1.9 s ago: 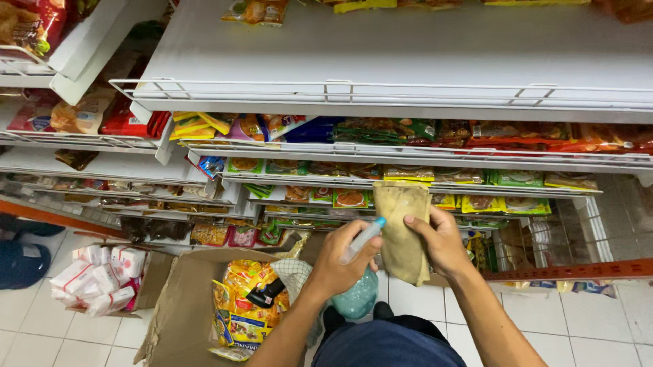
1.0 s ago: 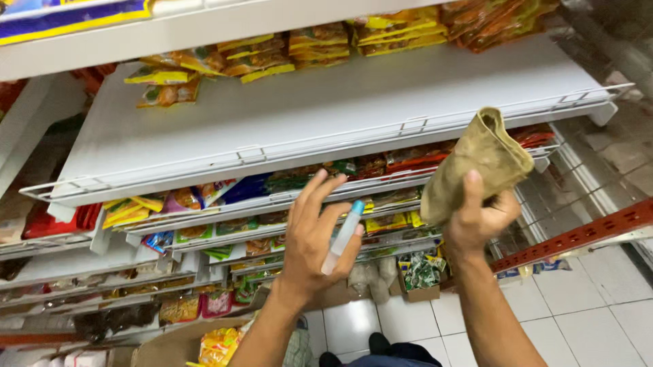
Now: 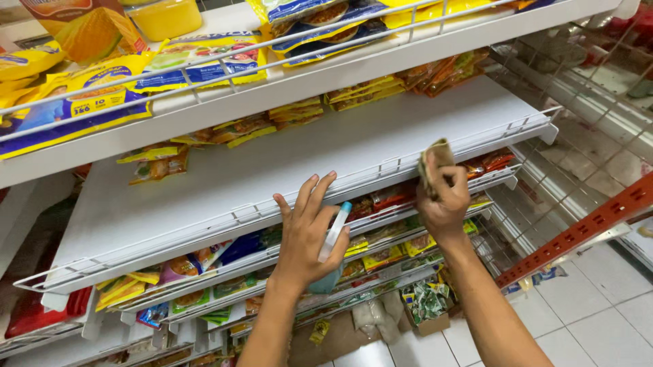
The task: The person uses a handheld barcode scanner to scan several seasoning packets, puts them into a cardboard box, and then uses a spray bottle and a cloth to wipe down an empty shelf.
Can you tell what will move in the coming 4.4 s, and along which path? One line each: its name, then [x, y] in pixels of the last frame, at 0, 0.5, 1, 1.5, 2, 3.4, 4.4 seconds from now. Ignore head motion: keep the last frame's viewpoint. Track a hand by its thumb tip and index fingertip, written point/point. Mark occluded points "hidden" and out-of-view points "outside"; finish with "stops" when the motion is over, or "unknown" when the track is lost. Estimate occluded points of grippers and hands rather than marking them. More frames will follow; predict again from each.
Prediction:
teal spray bottle: [329, 257] [329, 255] [421, 229] [460, 202] [459, 201] [364, 245] [442, 212]
beige cleaning cloth: [435, 166] [443, 164] [472, 159] [536, 131] [538, 129] [437, 169] [507, 153]
left hand: [345, 232]/[340, 215] [343, 231]/[338, 215] [433, 210]/[429, 187] [468, 189]/[462, 170] [466, 190]/[460, 174] [370, 227]/[365, 211] [456, 195]/[448, 174]
right hand: [421, 175]/[427, 155] [427, 176]/[432, 153] [463, 176]/[452, 156] [530, 148]/[534, 119] [522, 144]/[536, 120] [426, 190]/[415, 168] [510, 175]/[505, 143]

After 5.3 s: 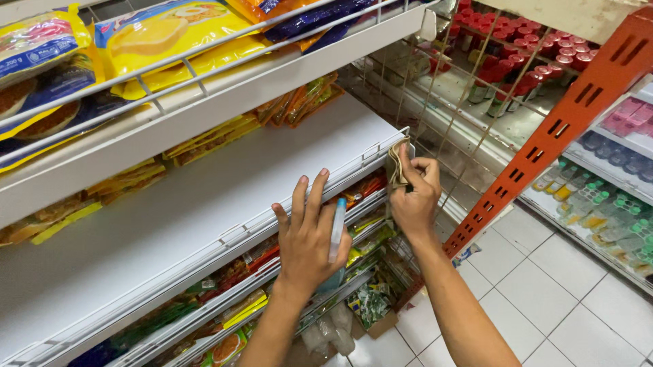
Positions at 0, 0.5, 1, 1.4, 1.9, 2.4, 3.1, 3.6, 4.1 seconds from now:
teal spray bottle: [335, 250] [291, 300] [265, 314] [251, 322] [242, 328] [238, 332] [256, 325] [267, 320] [194, 365]
beige cleaning cloth: [399, 165] [326, 203] [299, 239] [242, 252] [260, 245] [234, 250] [261, 237] [316, 217] [271, 235]
left hand: [346, 232]/[335, 206] [299, 278]/[291, 254] [271, 289]/[262, 267] [253, 297]/[244, 283] [247, 303]/[239, 284] [243, 306]/[231, 277] [264, 299]/[255, 277] [272, 296]/[267, 275] [196, 333]/[186, 318]
right hand: [400, 175]/[400, 147] [324, 222]/[315, 200] [291, 231]/[295, 216] [260, 266]/[238, 249] [258, 249]/[252, 238] [244, 255]/[230, 244] [263, 249]/[257, 233] [301, 207]/[309, 197] [254, 234]/[257, 224]

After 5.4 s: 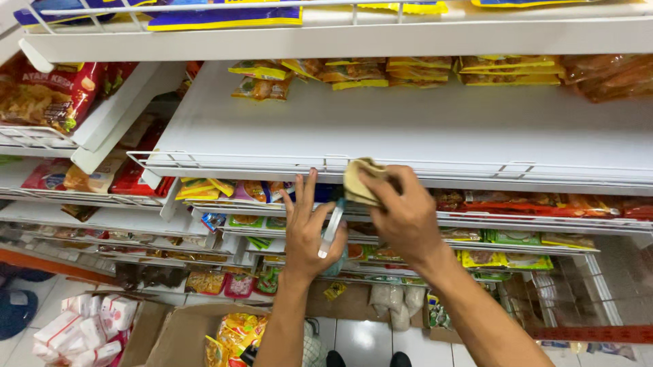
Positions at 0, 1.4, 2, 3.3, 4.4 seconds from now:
teal spray bottle: [331, 245] [359, 245] [370, 246] [251, 247] [176, 245]
beige cleaning cloth: [362, 181] [468, 208] [483, 194] [256, 178] [174, 185]
left hand: [340, 223]/[336, 205] [371, 233]/[368, 212] [381, 231]/[378, 211] [250, 225]/[243, 214] [166, 222]/[167, 214]
right hand: [369, 195]/[366, 172] [475, 187]/[489, 189] [482, 181]/[498, 171] [267, 180]/[249, 165] [204, 196]/[163, 179]

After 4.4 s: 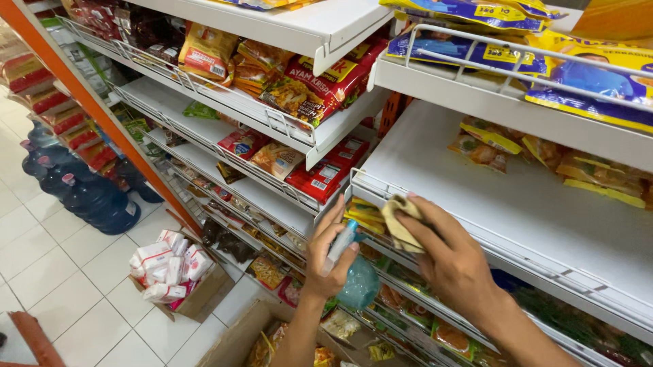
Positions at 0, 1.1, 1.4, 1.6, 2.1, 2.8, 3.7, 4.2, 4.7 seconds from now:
teal spray bottle: [353, 269] [341, 272] [342, 273] [347, 272] [347, 278] [356, 288] outside outside outside
beige cleaning cloth: [402, 223] [392, 175] [324, 179] [361, 211] [363, 203] [376, 197] [505, 271] [635, 334] [574, 300]
left hand: [356, 244]/[356, 235] [349, 243]/[349, 230] [339, 242]/[339, 222] [338, 246]/[345, 230] [345, 247]/[350, 237] [363, 255]/[363, 241] [508, 349]/[510, 325] outside outside/[563, 348]
right hand: [420, 245]/[403, 215] [374, 174]/[374, 164] [350, 196]/[332, 182] [377, 227]/[360, 204] [359, 223]/[361, 182] [384, 215]/[374, 183] [505, 292]/[506, 260] [620, 354]/[633, 321] [577, 318]/[571, 278]

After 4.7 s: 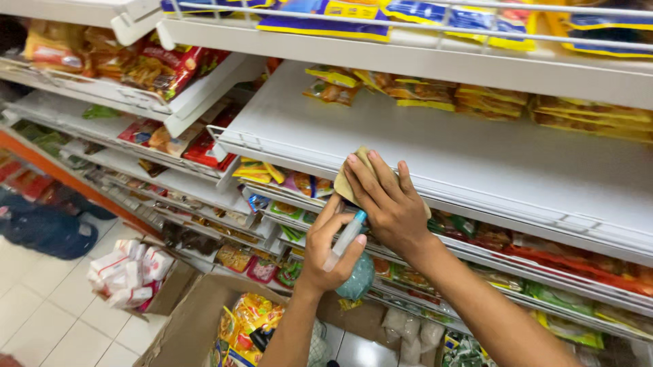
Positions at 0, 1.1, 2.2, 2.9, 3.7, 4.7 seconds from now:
teal spray bottle: [350, 263] [270, 232] [545, 314] [620, 345] [586, 320] outside
beige cleaning cloth: [357, 178] [271, 147] [629, 242] outside outside outside
left hand: [362, 236]/[356, 216] [280, 211]/[274, 192] [581, 307]/[587, 282] outside outside/[631, 269] outside
right hand: [364, 192]/[350, 162] [280, 178]/[260, 151] [608, 258]/[614, 228] outside outside outside

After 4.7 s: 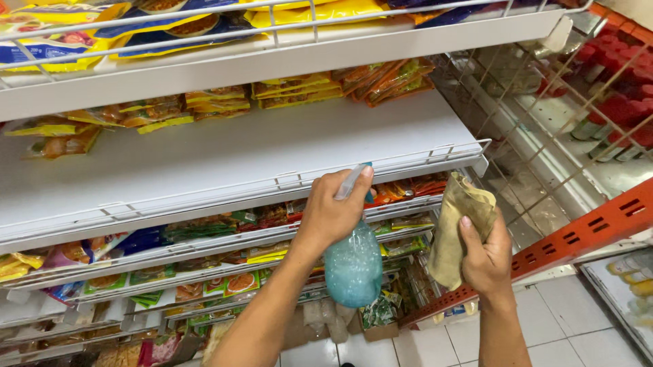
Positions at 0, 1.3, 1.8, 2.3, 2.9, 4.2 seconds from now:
teal spray bottle: [353, 245] [320, 222] [314, 221] [311, 219] [310, 218] [305, 218]
beige cleaning cloth: [459, 228] [347, 153] [381, 133] [364, 147] [304, 144] [351, 140]
left hand: [371, 170]/[367, 193] [335, 195]/[331, 174] [331, 194]/[327, 173] [323, 195]/[322, 173] stops
right hand: [464, 219]/[466, 197] [353, 170]/[349, 157] [394, 148]/[394, 125] [388, 153]/[372, 145] [325, 157]/[327, 147] [376, 153]/[373, 143]

